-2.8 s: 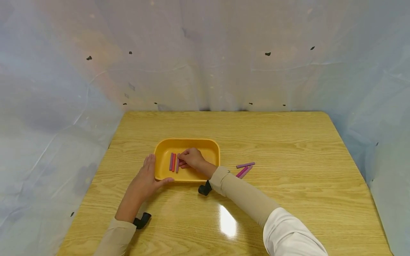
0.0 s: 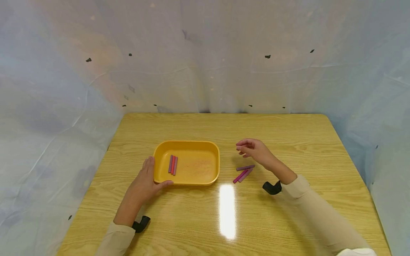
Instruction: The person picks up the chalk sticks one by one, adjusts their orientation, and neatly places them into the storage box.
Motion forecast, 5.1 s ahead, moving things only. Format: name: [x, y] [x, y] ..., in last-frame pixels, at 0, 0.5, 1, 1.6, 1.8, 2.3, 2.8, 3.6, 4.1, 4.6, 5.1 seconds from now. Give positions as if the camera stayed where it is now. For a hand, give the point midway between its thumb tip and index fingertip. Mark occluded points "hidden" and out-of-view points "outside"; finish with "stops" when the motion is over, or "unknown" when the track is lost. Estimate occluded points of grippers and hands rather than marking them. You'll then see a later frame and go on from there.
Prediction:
purple chalk stick: [245, 167] [245, 167] [244, 168] [243, 167] [243, 167] [243, 156] [246, 152] [246, 150] [245, 150] [238, 151] [226, 155]
right hand: [235, 147] [241, 161] [237, 170] [235, 170] [235, 169] [236, 157] [242, 147] [245, 144] [243, 144] [236, 146] [224, 149]

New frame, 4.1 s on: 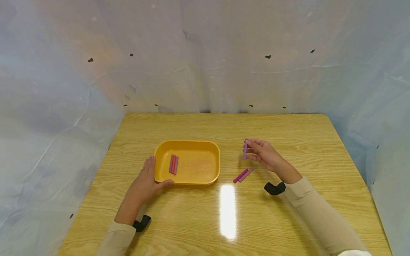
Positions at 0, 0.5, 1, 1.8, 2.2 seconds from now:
purple chalk stick: [245, 149] [238, 150] [227, 154] [209, 157] [201, 161]
right hand: [244, 144] [237, 146] [225, 149] [206, 151] [197, 154]

